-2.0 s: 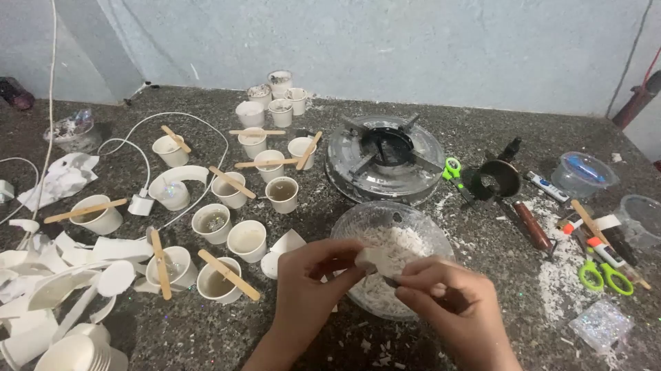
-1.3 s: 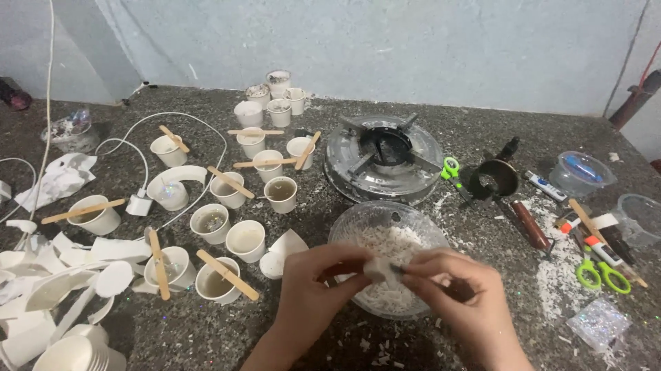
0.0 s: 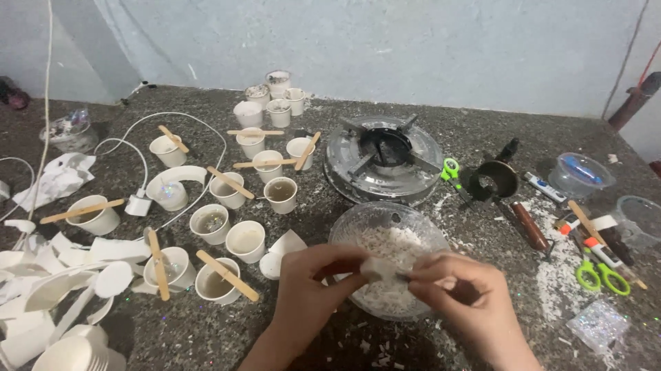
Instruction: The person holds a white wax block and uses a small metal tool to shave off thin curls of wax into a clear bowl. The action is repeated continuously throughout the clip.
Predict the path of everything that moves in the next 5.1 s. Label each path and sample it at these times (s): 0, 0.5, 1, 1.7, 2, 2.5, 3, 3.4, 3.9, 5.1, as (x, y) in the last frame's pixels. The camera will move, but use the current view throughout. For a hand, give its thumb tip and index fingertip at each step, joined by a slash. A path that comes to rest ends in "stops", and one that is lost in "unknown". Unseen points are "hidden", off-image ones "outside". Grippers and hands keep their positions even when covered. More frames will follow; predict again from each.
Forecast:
small dark metal blade: (404, 276) (402, 263) (388, 288) (389, 274) (403, 266) (387, 283) (407, 254) (385, 285) (382, 280) (379, 288)
left hand: (379, 275)/(374, 258) (384, 290)/(378, 267) (373, 273)/(368, 255) (374, 275)/(369, 256) (380, 278)/(373, 256) (369, 267)/(364, 248) (379, 280)/(375, 264) (373, 272)/(373, 243) (377, 278)/(378, 259) (376, 273)/(375, 261)
right hand: (412, 292)/(407, 291) (408, 277)/(404, 272) (397, 296)/(398, 295) (395, 283)/(394, 280) (409, 279)/(404, 273) (394, 293)/(392, 288) (412, 268)/(410, 261) (389, 297)/(389, 290) (385, 292)/(392, 287) (385, 299)/(389, 294)

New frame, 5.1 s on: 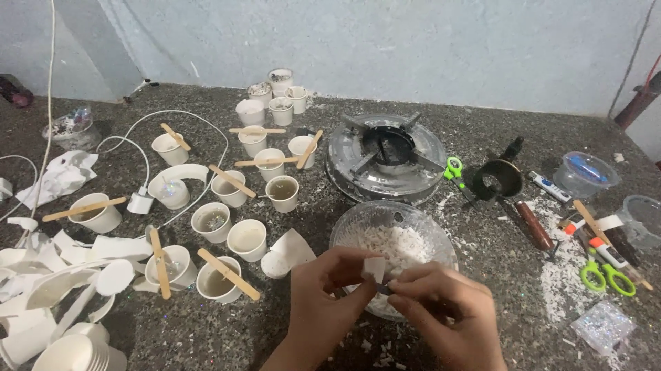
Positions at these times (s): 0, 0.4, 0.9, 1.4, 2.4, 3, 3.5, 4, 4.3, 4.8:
white wax block: (374, 269) (378, 274) (376, 272) (374, 268) (373, 268) (377, 272) (384, 278) (383, 277) (380, 270) (379, 272)
small dark metal blade: (384, 289) (403, 262) (388, 279) (385, 287) (382, 290) (396, 279) (407, 258) (412, 253) (394, 278) (398, 269)
left hand: (382, 273)/(380, 261) (392, 282)/(385, 263) (380, 276)/(384, 259) (381, 273)/(381, 258) (379, 271)/(380, 256) (383, 279)/(383, 259) (383, 283)/(392, 265) (389, 281)/(390, 265) (383, 277)/(384, 258) (382, 278)/(382, 258)
right hand: (391, 300)/(394, 294) (410, 276)/(409, 271) (393, 290)/(395, 285) (394, 295)/(396, 291) (390, 300)/(392, 296) (403, 293)/(406, 296) (415, 272)/(412, 268) (422, 266)/(420, 269) (403, 290)/(402, 291) (411, 281)/(405, 276)

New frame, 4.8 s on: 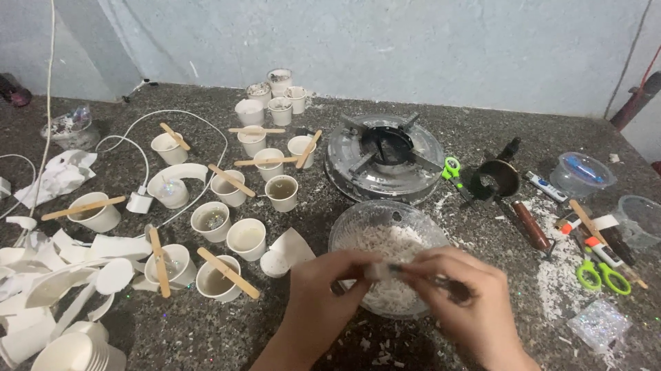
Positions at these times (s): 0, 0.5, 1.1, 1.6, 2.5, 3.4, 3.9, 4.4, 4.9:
white wax block: (377, 271) (387, 282) (358, 244) (368, 252) (378, 253) (379, 258) (396, 276) (383, 261) (382, 263)
small dark metal blade: (396, 268) (408, 254) (418, 248) (404, 256) (392, 270) (389, 278) (427, 240) (388, 282) (393, 278)
left hand: (380, 277)/(380, 258) (385, 287)/(390, 268) (367, 255)/(369, 224) (371, 258)/(379, 237) (377, 264)/(379, 241) (377, 266)/(378, 246) (395, 286)/(395, 263) (380, 270)/(374, 248) (381, 272)/(375, 253)
right hand: (408, 280)/(402, 275) (421, 267)/(410, 263) (425, 262)/(422, 256) (413, 270)/(408, 263) (400, 283)/(396, 275) (395, 289)/(395, 285) (434, 259)/(427, 253) (395, 294)/(397, 289) (398, 288)/(398, 286)

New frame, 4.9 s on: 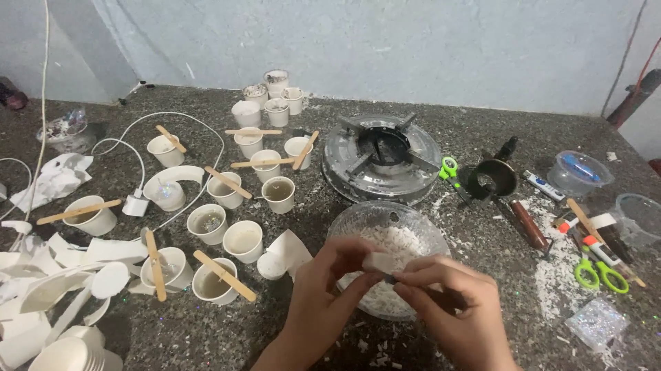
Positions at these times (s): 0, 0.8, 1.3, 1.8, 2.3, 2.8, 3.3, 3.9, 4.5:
white wax block: (379, 263) (379, 263) (381, 263) (378, 264) (381, 262) (372, 250) (377, 259) (377, 266) (375, 267)
small dark metal blade: (390, 278) (392, 271) (392, 274) (392, 267) (415, 250) (401, 257) (396, 264) (392, 276) (389, 277)
left hand: (378, 272)/(373, 252) (379, 273)/(374, 252) (380, 272)/(376, 251) (381, 273)/(378, 254) (378, 273)/(373, 250) (364, 254)/(376, 231) (381, 275)/(378, 243) (383, 279)/(380, 259) (381, 279)/(375, 237)
right hand: (396, 288)/(396, 285) (397, 282)/(398, 279) (398, 286)/(397, 283) (399, 277)/(399, 276) (425, 267)/(416, 262) (407, 271)/(402, 265) (405, 278)/(402, 268) (399, 288)/(397, 282) (398, 290)/(398, 287)

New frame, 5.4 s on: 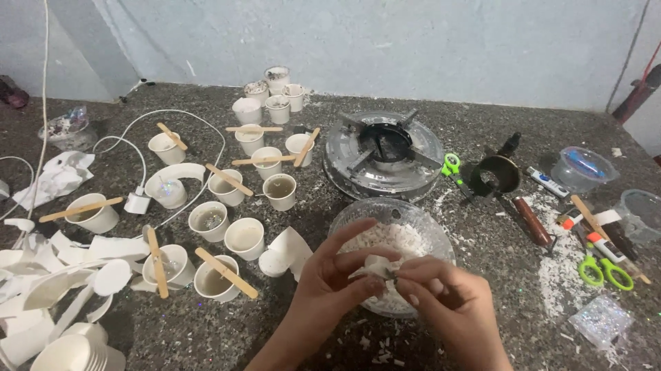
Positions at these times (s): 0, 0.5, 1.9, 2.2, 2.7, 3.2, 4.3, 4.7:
white wax block: (376, 267) (373, 265) (372, 225) (381, 228) (385, 229) (382, 229) (376, 229) (380, 240)
small dark metal blade: (395, 275) (393, 277) (402, 226) (405, 227) (401, 240) (401, 244) (393, 242) (396, 239)
left hand: (380, 280)/(375, 222) (378, 275)/(369, 215) (380, 235)/(375, 202) (388, 240)/(381, 218) (387, 242)/(386, 213) (383, 241)/(383, 215) (383, 248)/(376, 220) (382, 254)/(368, 220)
right hand: (403, 289)/(400, 283) (399, 288)/(400, 283) (416, 243)/(407, 229) (416, 245)/(410, 233) (410, 253)/(407, 241) (410, 260)/(408, 251) (401, 257)/(398, 250) (403, 256)/(402, 245)

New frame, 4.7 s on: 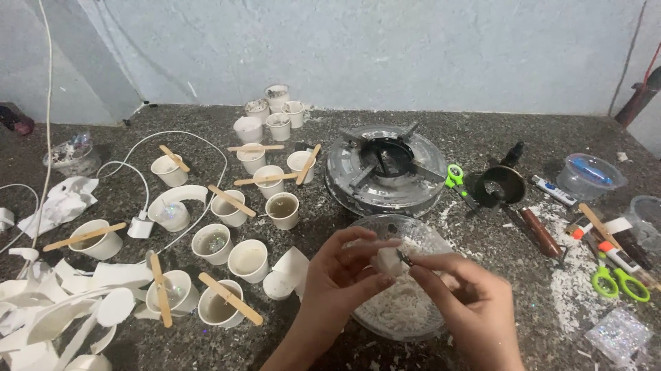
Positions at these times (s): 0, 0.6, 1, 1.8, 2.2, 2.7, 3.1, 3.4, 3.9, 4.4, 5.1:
small dark metal blade: (405, 258) (407, 253) (406, 256) (411, 255) (406, 262) (404, 264) (401, 268) (402, 266) (400, 272) stops
left hand: (391, 276)/(376, 240) (393, 283)/(375, 238) (390, 281)/(373, 233) (391, 280)/(376, 233) (389, 279)/(372, 233) (390, 279)/(373, 231) (384, 274)/(368, 234) (387, 278)/(371, 236) (385, 276)/(373, 231) (388, 277)/(371, 224) (388, 279)/(372, 233)
right hand: (413, 275)/(412, 264) (419, 272)/(414, 263) (418, 270)/(414, 263) (424, 264)/(410, 279) (419, 269)/(406, 278) (413, 274)/(404, 292) (409, 282)/(403, 270) (410, 280)/(407, 278) (406, 283)/(402, 279) stops

